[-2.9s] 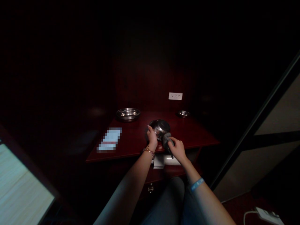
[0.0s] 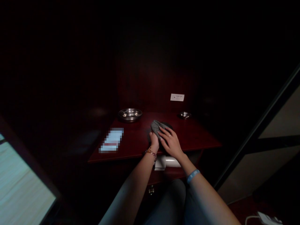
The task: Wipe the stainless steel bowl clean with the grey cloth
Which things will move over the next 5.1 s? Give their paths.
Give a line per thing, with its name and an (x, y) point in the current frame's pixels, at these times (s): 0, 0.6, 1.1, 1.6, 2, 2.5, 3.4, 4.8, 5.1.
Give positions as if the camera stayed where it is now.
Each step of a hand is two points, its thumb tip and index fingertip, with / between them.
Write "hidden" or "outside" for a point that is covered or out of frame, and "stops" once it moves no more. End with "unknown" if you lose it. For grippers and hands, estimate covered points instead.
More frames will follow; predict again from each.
stainless steel bowl: (161, 131) (162, 133) (164, 132) (163, 132) (160, 130) (161, 127) (173, 123) (171, 124) (167, 123)
grey cloth: (158, 128) (162, 123) (174, 131) (173, 137) (169, 134) (166, 125) (181, 130) (180, 131) (175, 132)
right hand: (162, 139)/(158, 132) (165, 124)/(163, 120) (175, 128)/(172, 127) (176, 138)/(174, 133) (170, 142)/(170, 132) (169, 136)/(168, 125) (179, 129)/(179, 125) (178, 128)/(176, 127) (181, 128)/(175, 128)

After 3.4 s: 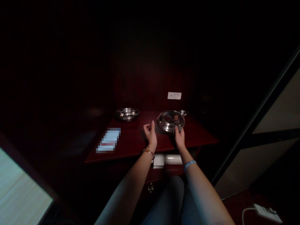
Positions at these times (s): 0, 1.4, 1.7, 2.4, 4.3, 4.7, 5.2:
stainless steel bowl: (171, 121) (168, 123) (164, 122) (170, 122) stops
grey cloth: (179, 128) (177, 129) (173, 130) (175, 128) (175, 128) (179, 126) (174, 129)
left hand: (153, 123)/(153, 126) (161, 127)/(162, 128) (158, 126)/(159, 128) (166, 127)/(163, 124) unknown
right hand: (176, 128)/(176, 124) (175, 126)/(173, 126) (178, 126)/(172, 127) (172, 127)/(170, 129) (173, 128)/(171, 130) (175, 127)/(173, 127) (171, 128)/(169, 130)

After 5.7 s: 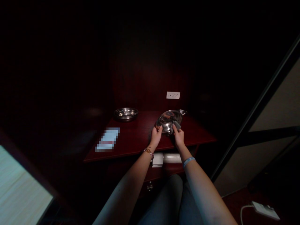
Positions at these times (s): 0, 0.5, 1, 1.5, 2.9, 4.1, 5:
stainless steel bowl: (169, 122) (169, 118) (166, 118) stops
grey cloth: (177, 126) (172, 128) (170, 129) (167, 127) (170, 128) stops
left hand: (163, 126)/(163, 126) (167, 128)/(164, 122) (165, 127)/(162, 123) (161, 127)/(162, 126) (164, 127)/(163, 133) stops
right hand: (173, 126)/(172, 126) (169, 128)/(168, 128) (168, 128)/(166, 130) (165, 126)/(163, 126) (169, 126)/(166, 127) stops

